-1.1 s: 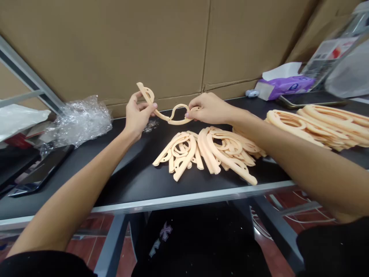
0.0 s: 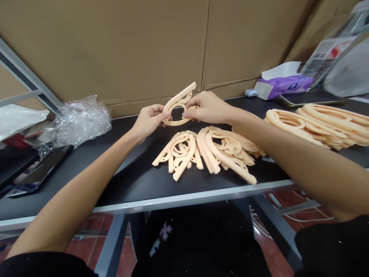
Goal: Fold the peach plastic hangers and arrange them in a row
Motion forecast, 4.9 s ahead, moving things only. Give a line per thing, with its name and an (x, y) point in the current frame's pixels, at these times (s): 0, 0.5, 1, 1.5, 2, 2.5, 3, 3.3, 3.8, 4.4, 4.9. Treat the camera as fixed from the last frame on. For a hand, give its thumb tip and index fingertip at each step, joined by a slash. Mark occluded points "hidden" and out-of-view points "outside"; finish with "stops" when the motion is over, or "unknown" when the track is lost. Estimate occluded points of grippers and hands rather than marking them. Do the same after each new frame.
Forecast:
peach folding hanger: (178, 106) (178, 107) (178, 105) (175, 101) (176, 102) (176, 103) (175, 106) (175, 105) (195, 84) (209, 84) (205, 90)
small stack of peach hangers: (179, 153) (179, 153) (179, 153) (179, 153) (179, 153) (179, 153) (179, 153) (179, 153) (179, 153) (181, 150) (190, 145)
left hand: (172, 113)/(171, 114) (179, 130)/(171, 113) (175, 110)/(171, 115) (174, 116)/(168, 114) (171, 114)/(166, 113) (170, 109)/(166, 112) (168, 108)/(165, 113) (166, 104)/(162, 107) (168, 112)/(167, 108) (180, 179)/(179, 138) (192, 167)/(189, 135)
right hand: (184, 116)/(189, 120) (183, 114)/(187, 116) (181, 112)/(185, 115) (180, 108)/(185, 106) (184, 123)/(176, 77) (181, 123)/(175, 88) (182, 125)/(174, 90) (184, 121)/(176, 92) (196, 104)/(197, 82) (208, 102)/(211, 82) (207, 104)/(209, 87)

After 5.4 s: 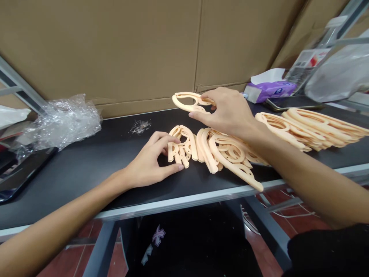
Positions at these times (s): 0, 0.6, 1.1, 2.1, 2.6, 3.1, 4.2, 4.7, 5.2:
peach folding hanger: (193, 102) (194, 101) (205, 89) (205, 91) (205, 91) (204, 95) (202, 96) stops
small stack of peach hangers: (182, 146) (180, 145) (181, 150) (183, 161) (184, 150) (176, 152) (163, 152) (166, 152) (167, 152)
stack of peach hangers: (225, 153) (224, 147) (226, 153) (222, 146) (217, 146) stops
left hand: (183, 167)/(182, 147) (234, 180)/(239, 174) (214, 148)/(213, 154) (202, 148)/(209, 149) (203, 140)/(209, 134) (188, 133)/(192, 138) (142, 149)/(157, 139) (156, 153)/(172, 136) (148, 154)/(167, 137)
right hand: (192, 112)/(197, 101) (193, 112)/(199, 103) (200, 101)/(209, 91) (201, 102)/(209, 93) (201, 102)/(210, 93) (200, 104)/(208, 94) (198, 107)/(204, 97) stops

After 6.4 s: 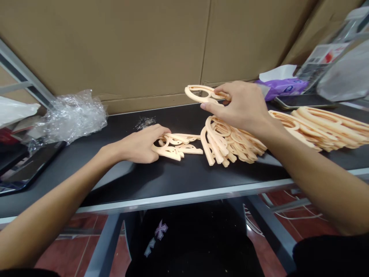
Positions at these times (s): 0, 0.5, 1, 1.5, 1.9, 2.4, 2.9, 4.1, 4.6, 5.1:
peach folding hanger: (206, 95) (207, 93) (207, 92) (177, 112) (159, 133) (162, 136) (162, 138) (162, 136) (169, 133) (172, 133)
small stack of peach hangers: (175, 145) (172, 144) (185, 139) (167, 140) (162, 144) (161, 145) (162, 144) (162, 145) (169, 141) (172, 139)
left hand: (156, 154)/(170, 140) (165, 155)/(168, 133) (186, 153)/(183, 127) (166, 154)/(173, 124) (152, 152)/(163, 119) (156, 151)/(163, 131) (163, 155)/(173, 127) (158, 151)/(167, 122) (160, 148)/(156, 127) (160, 146)/(154, 138)
right hand: (203, 104)/(207, 94) (204, 103)/(208, 92) (205, 102)/(210, 93) (184, 121)/(185, 109) (169, 139)/(167, 121) (170, 146)/(168, 128) (172, 152)/(168, 133) (162, 149)/(161, 128) (170, 119)/(173, 128) (189, 134)/(175, 130)

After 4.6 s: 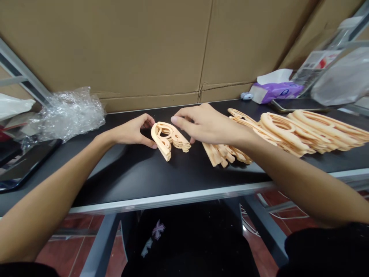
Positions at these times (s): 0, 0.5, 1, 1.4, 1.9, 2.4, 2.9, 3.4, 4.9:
peach folding hanger: (170, 133) (170, 133) (186, 134) stops
small stack of peach hangers: (170, 141) (172, 139) (188, 139) stops
peach folding hanger: (242, 116) (242, 116) (242, 116) (242, 116) (236, 116) (230, 115) (226, 115) (228, 113) (248, 123)
left hand: (159, 148)/(156, 127) (159, 146)/(153, 138) (170, 143)/(165, 136) (173, 142)/(172, 135) stops
right hand: (170, 119)/(173, 129) (189, 135)/(174, 130) (205, 108)/(189, 93) (246, 91)/(236, 84) (223, 114)/(237, 114) (224, 114)/(234, 111) (214, 112)/(229, 108) (214, 114)/(223, 99) (230, 122)/(226, 123)

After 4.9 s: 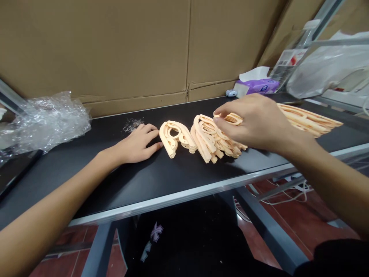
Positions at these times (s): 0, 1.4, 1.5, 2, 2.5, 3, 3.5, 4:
peach folding hanger: (176, 134) (177, 133) (175, 133) (162, 133) (149, 130) (142, 129) (130, 125) (127, 124)
small stack of peach hangers: (176, 140) (178, 139) (177, 139) (164, 139) (150, 136) (143, 135) (130, 130) (127, 129)
stack of peach hangers: (210, 139) (210, 139) (206, 138) (193, 141) (181, 142) (171, 139) (157, 133) (150, 131)
stack of peach hangers: (235, 138) (231, 130) (230, 130) (215, 131) (203, 133) (192, 131) (176, 126) (169, 124)
stack of peach hangers: hidden hidden (260, 127) (243, 130) (231, 132) (218, 131) (199, 125) (192, 123)
stack of peach hangers: (307, 121) (289, 120) (288, 120) (273, 124) (262, 126) (245, 126) (223, 120) (214, 118)
peach folding hanger: (232, 119) (233, 120) (231, 120) (215, 122) (203, 124) (192, 123) (176, 118) (169, 117)
left hand: (163, 144)/(162, 138) (185, 163)/(184, 131) (184, 162)/(183, 133) (181, 171)/(177, 135) (180, 167)/(174, 139) (169, 160)/(168, 138) (154, 152)/(152, 133) (146, 148)/(144, 127)

